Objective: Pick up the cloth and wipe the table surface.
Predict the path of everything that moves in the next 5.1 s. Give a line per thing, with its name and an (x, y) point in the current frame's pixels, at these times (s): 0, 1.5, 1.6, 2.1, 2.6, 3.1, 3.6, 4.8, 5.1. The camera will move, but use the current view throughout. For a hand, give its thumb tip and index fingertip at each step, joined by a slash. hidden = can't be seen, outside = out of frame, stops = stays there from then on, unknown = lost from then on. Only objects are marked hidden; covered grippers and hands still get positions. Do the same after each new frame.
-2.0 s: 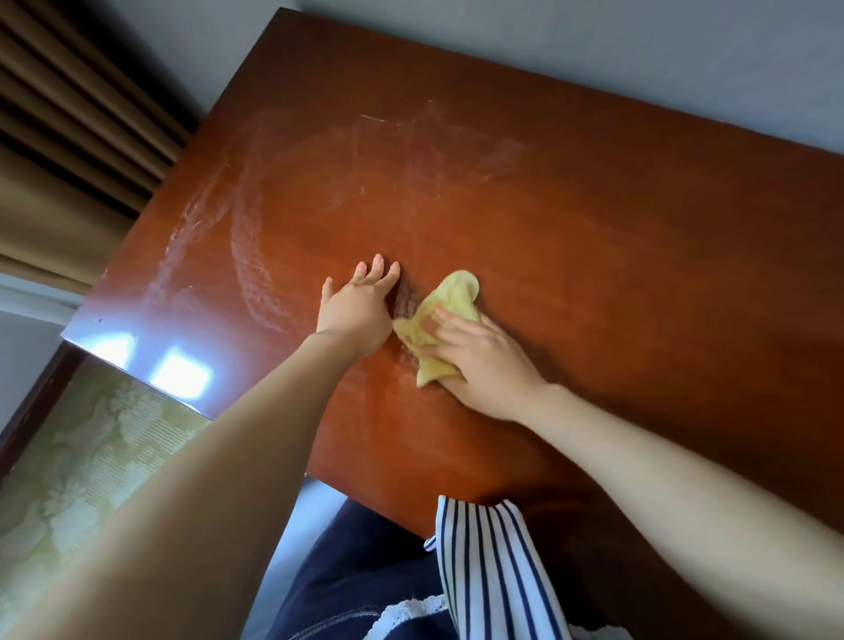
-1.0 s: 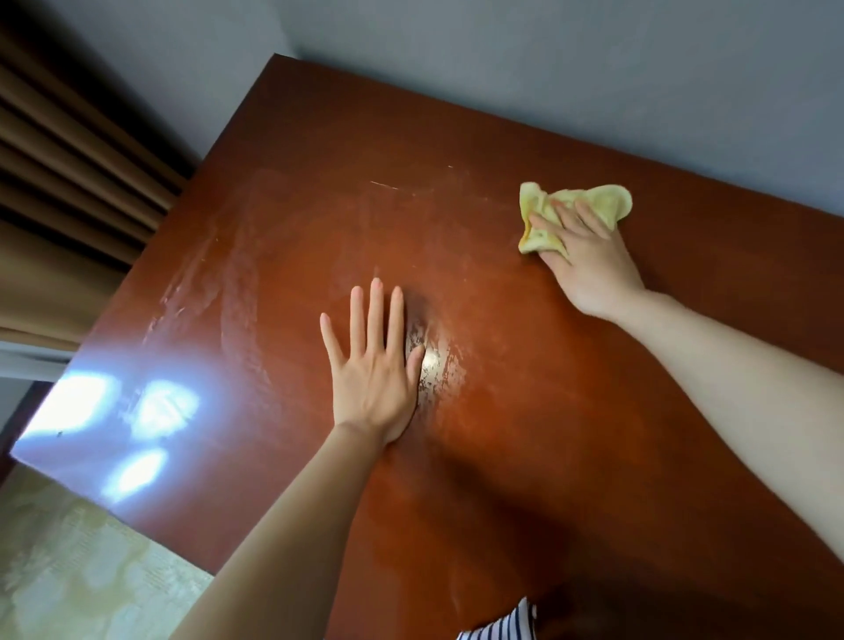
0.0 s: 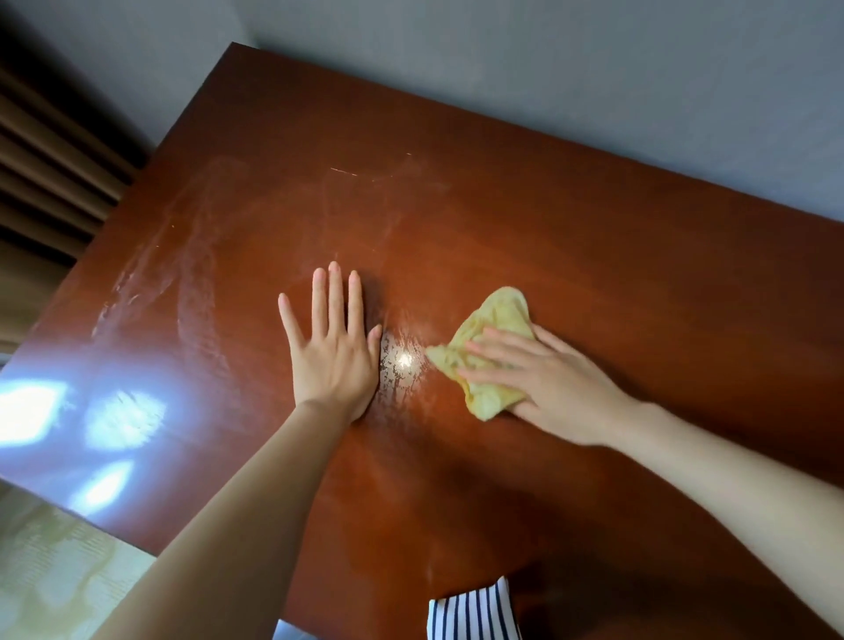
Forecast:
yellow cloth: (488, 350) (547, 260) (586, 230) (529, 131) (362, 148) (346, 345) (349, 567) (239, 508) (360, 585)
left hand: (373, 320)/(345, 270) (373, 322)/(351, 271) (375, 323)/(355, 272) (378, 326)/(361, 276) (369, 321)/(351, 278) (277, 425)/(268, 385) (209, 562)/(185, 515) (142, 625)/(125, 528) (142, 623)/(123, 528)
right hand: (501, 389)/(458, 356) (542, 308)/(517, 268) (569, 268)/(556, 230) (492, 156)/(493, 125) (344, 192)/(325, 165) (351, 396)/(308, 358) (378, 627)/(317, 613) (275, 571)/(211, 549) (408, 629)/(343, 633)

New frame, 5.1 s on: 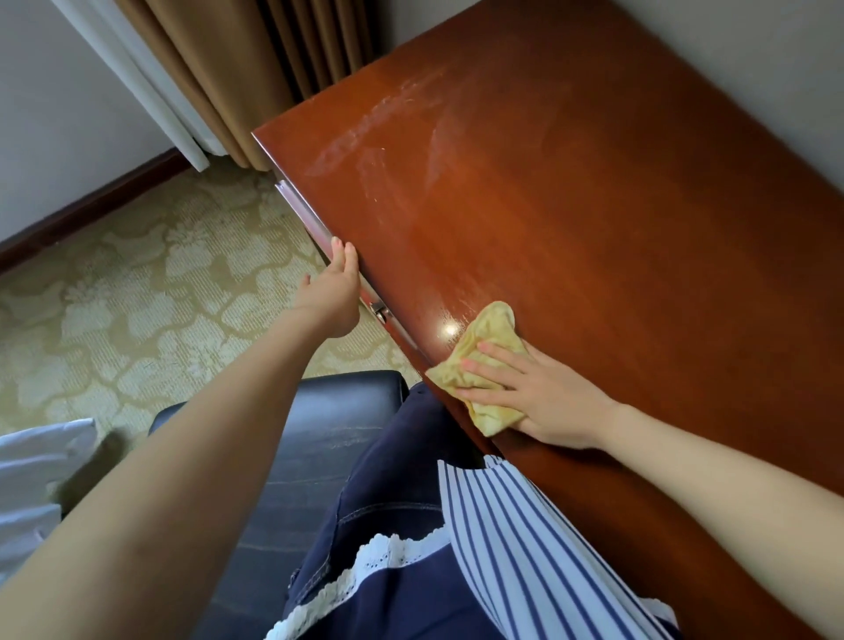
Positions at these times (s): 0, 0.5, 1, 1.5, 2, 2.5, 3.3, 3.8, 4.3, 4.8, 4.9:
yellow cloth: (483, 366) (524, 269) (426, 183) (453, 327) (529, 301) (561, 96) (535, 199) (689, 155) (678, 69) (588, 162) (584, 168)
left hand: (330, 304)/(344, 240) (326, 293)/(350, 235) (330, 286)/(345, 236) (357, 277)/(348, 238) (405, 233)/(389, 184) (481, 99)/(488, 59) (554, 104)/(569, 81) (563, 149)/(565, 100) (563, 138)/(566, 101) (561, 114)/(566, 98) (557, 117)/(569, 101)
right hand: (500, 414)/(458, 387) (518, 302)/(492, 268) (399, 224)/(387, 191) (454, 377)/(420, 338) (514, 339)/(499, 293) (537, 116)/(537, 90) (521, 233)/(514, 199) (659, 177)/(666, 145) (625, 91)/(634, 66) (555, 187)/(561, 155) (549, 189)/(565, 151)

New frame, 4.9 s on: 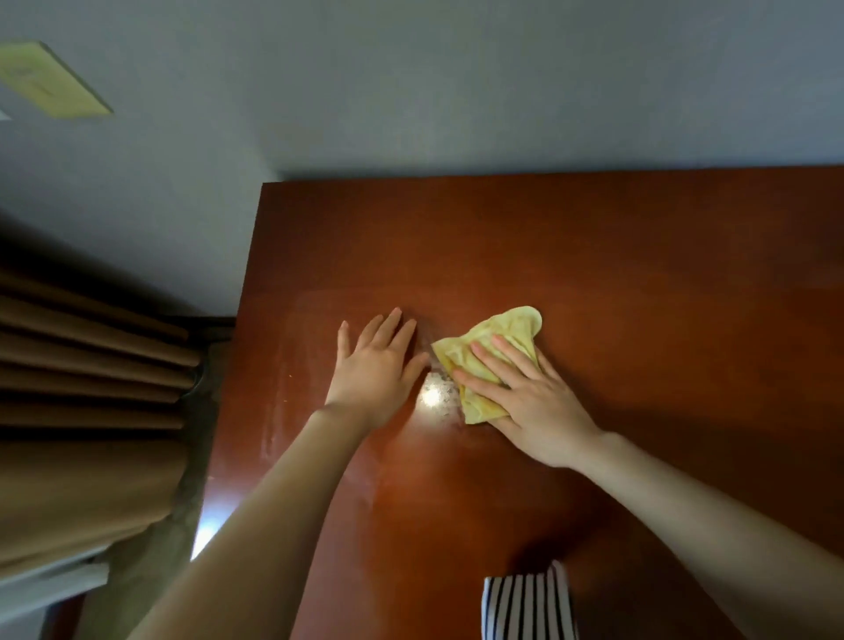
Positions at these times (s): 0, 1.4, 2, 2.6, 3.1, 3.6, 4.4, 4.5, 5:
yellow cloth: (488, 360) (582, 479) (406, 533) outside (452, 502) (251, 566) (385, 529) (370, 515) (201, 624)
left hand: (425, 350)/(411, 312) (374, 554)/(399, 486) outside/(208, 526) outside/(202, 559) outside/(199, 562) outside/(195, 561) outside/(190, 559) outside/(178, 564) outside/(145, 551)
right hand: (481, 406)/(458, 362) (537, 495)/(551, 447) (347, 555)/(365, 501) outside (402, 511)/(422, 466) (219, 628)/(214, 567) (354, 560)/(354, 506) (328, 545)/(333, 492) outside/(164, 637)

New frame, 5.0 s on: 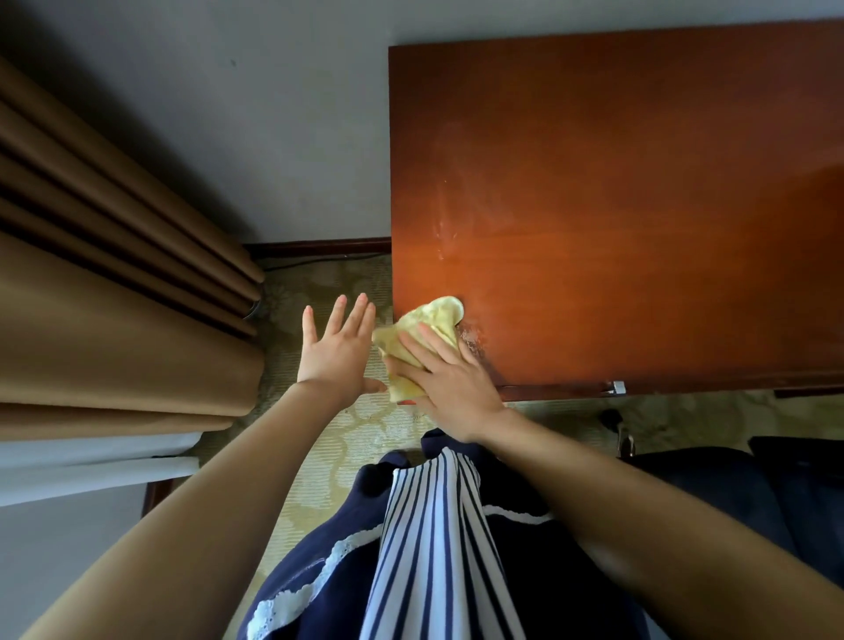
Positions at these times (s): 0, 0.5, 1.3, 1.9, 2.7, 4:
yellow cloth: (419, 344) (551, 305) (448, 220) (509, 267) (462, 154) (440, 136)
left hand: (390, 377)/(369, 294) (416, 358)/(393, 277) (417, 320)/(373, 247) (429, 256)/(412, 184) (411, 244)/(401, 163) (421, 242)/(401, 163)
right hand: (416, 392)/(391, 356) (548, 339)/(529, 306) (427, 261)/(413, 232) (510, 300)/(492, 284) (433, 186)/(428, 158) (431, 173)/(413, 151)

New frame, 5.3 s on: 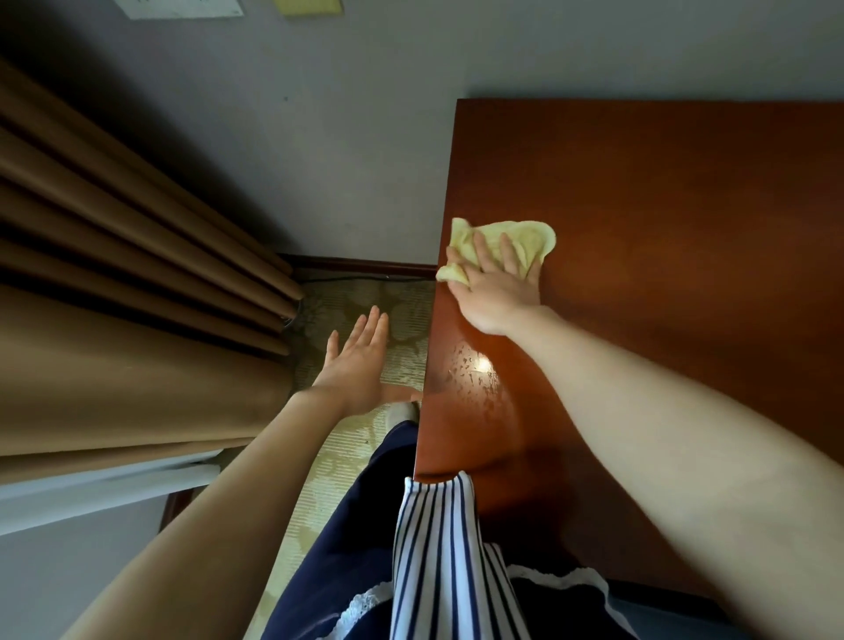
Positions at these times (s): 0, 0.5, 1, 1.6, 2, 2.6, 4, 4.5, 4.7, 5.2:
yellow cloth: (494, 251) (456, 360) (593, 455) (570, 322) (517, 413) (606, 259) (497, 266) (624, 191) (621, 131) (543, 125)
left hand: (423, 393)/(381, 307) (429, 413)/(380, 333) (487, 465)/(452, 353) (464, 434)/(414, 336) (472, 373)/(415, 294) (495, 289)/(448, 211) (457, 207)/(423, 164) (546, 260)/(485, 162) stops
right hand: (450, 276)/(448, 247) (436, 416)/(421, 370) (586, 506)/(556, 458) (522, 348)/(522, 310) (518, 470)/(487, 435) (605, 300)/(577, 263) (503, 280)/(475, 256) (616, 217)/(600, 180) (598, 160)/(589, 125) (516, 159)/(510, 125)

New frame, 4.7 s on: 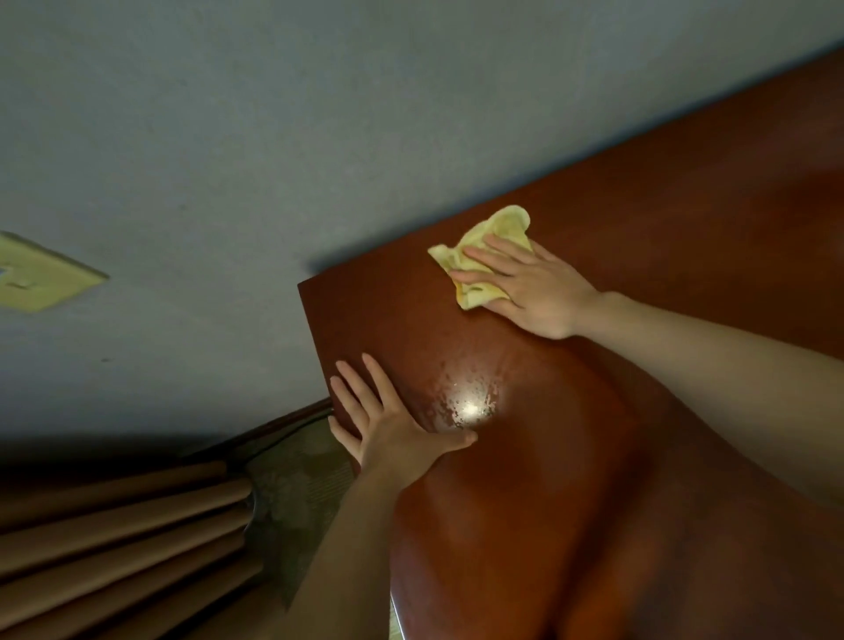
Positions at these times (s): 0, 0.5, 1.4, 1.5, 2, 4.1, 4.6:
yellow cloth: (481, 255) (400, 278) (495, 236) (465, 229) (336, 298) (579, 200) (499, 321)
left hand: (483, 432)/(359, 350) (480, 436)/(360, 350) (480, 438)/(363, 351) (480, 438)/(363, 350) (478, 438)/(363, 355) (465, 433)/(366, 353) unknown
right hand: (475, 294)/(447, 259) (390, 326)/(366, 291) (464, 271)/(451, 241) (436, 266)/(425, 236) (329, 339)/(308, 313) (542, 234)/(530, 203) (485, 382)/(456, 342)

